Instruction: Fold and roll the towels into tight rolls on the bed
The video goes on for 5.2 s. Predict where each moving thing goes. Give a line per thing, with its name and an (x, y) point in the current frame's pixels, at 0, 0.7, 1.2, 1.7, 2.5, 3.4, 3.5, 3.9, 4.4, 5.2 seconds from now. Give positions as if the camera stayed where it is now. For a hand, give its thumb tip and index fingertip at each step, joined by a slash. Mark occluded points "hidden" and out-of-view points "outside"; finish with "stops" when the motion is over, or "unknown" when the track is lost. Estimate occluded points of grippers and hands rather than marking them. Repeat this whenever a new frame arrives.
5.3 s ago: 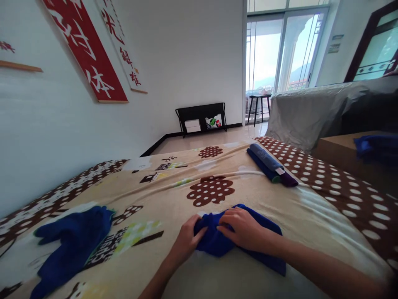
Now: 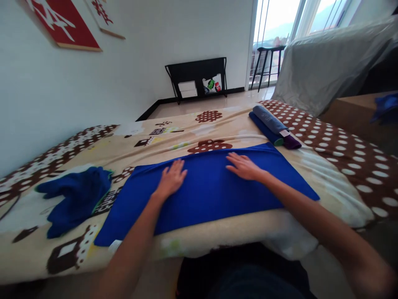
royal blue towel: (206, 189) (206, 187) (205, 188) (204, 186) (206, 187) (206, 184) (206, 186) (203, 166) (188, 94) (196, 123)
left hand: (184, 171)/(182, 162) (151, 169)/(149, 163) (183, 165)/(182, 158) (142, 181)/(139, 175) (115, 260)/(95, 242) (208, 152)/(205, 150) (208, 152)/(205, 149) (190, 117)/(186, 123) (59, 1)/(47, 4) (126, 129)/(114, 128)
right hand: (228, 167)/(228, 158) (258, 150)/(257, 144) (233, 155)/(231, 148) (262, 162)/(260, 151) (290, 223)/(293, 198) (220, 218)/(211, 210) (219, 216)/(210, 211) (240, 171)/(229, 169) outside (268, 103)/(267, 96)

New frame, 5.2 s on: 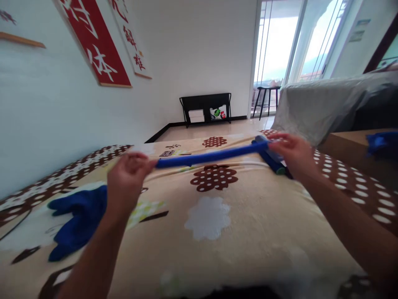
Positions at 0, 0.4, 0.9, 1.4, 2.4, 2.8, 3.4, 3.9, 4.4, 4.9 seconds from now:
royal blue towel: (210, 156) (222, 213) (223, 218) (222, 218) (222, 211) (222, 212) (224, 220) (223, 211) (223, 214) (223, 217)
left hand: (157, 159)/(147, 158) (176, 261)/(170, 257) (172, 269)/(167, 265) (215, 207)/(217, 193) (191, 175)/(189, 177) (210, 179)/(211, 171) (211, 186)/(210, 178) (212, 226)/(212, 209) (222, 243)/(224, 223) (175, 285)/(185, 263)
right hand: (268, 144)/(267, 137) (276, 240)/(273, 233) (282, 251)/(281, 243) (225, 211)/(220, 195) (237, 170)/(238, 169) (218, 178)/(216, 171) (221, 185)/(222, 176) (233, 216)/(230, 201) (224, 248)/(218, 226) (273, 261)/(266, 237)

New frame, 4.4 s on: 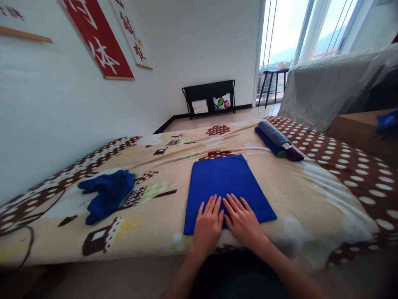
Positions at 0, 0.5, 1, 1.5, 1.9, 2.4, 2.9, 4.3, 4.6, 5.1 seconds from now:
left hand: (223, 211)/(224, 196) (185, 241)/(192, 224) (181, 234)/(189, 226) (184, 219)/(187, 219) (185, 219)/(191, 218) (229, 229)/(235, 212) (205, 227)/(208, 211) (186, 223)/(190, 215) (217, 230)/(226, 219) (219, 225)/(221, 210)
right hand: (224, 214)/(220, 198) (267, 225)/(261, 205) (275, 218)/(265, 211) (270, 202)/(269, 205) (270, 208)/(266, 206) (270, 208)/(267, 206) (253, 226)/(247, 206) (272, 209)/(266, 205) (248, 224)/(238, 217) (239, 224)/(235, 208)

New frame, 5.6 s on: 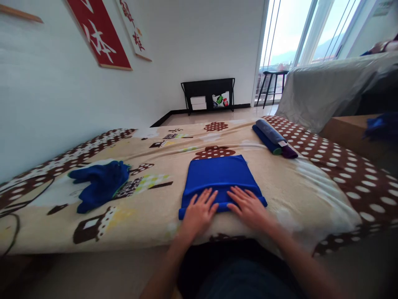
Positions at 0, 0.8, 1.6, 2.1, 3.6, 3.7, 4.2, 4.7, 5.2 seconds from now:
left hand: (216, 206)/(218, 193) (188, 204)/(193, 200) (210, 203)/(213, 192) (215, 196)/(219, 186) (201, 199)/(205, 194) (220, 203)/(224, 194) (215, 204)/(218, 194) (220, 199)/(222, 191) (184, 185)/(183, 188)
right hand: (229, 207)/(227, 193) (259, 195)/(252, 190) (236, 200)/(232, 191) (228, 195)/(224, 188) (245, 196)/(239, 192) (232, 203)/(226, 196) (226, 205)/(225, 195) (227, 205)/(226, 194) (255, 179)/(258, 184)

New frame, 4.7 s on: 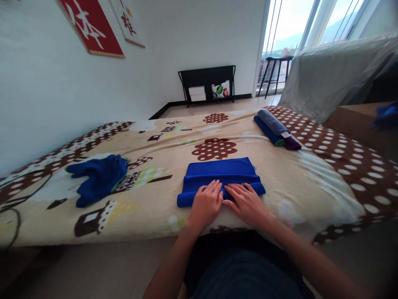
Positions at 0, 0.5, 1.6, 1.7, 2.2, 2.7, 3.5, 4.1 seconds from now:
royal blue towel: (221, 180) (220, 182) (220, 181) (220, 182) (220, 179) (219, 172) (219, 171) (219, 177)
left hand: (220, 193)/(222, 185) (183, 179)/(182, 182) (186, 175)/(184, 175) (183, 175)/(181, 173) (192, 202)/(200, 190) (217, 184)/(221, 175) (195, 182)/(199, 176) (197, 197)/(205, 181)
right hand: (228, 199)/(226, 187) (257, 172)/(259, 177) (252, 166)/(254, 167) (255, 165)/(256, 165) (250, 191)/(241, 185) (226, 183)/(221, 177) (248, 175)/(243, 171) (254, 186)/(240, 176)

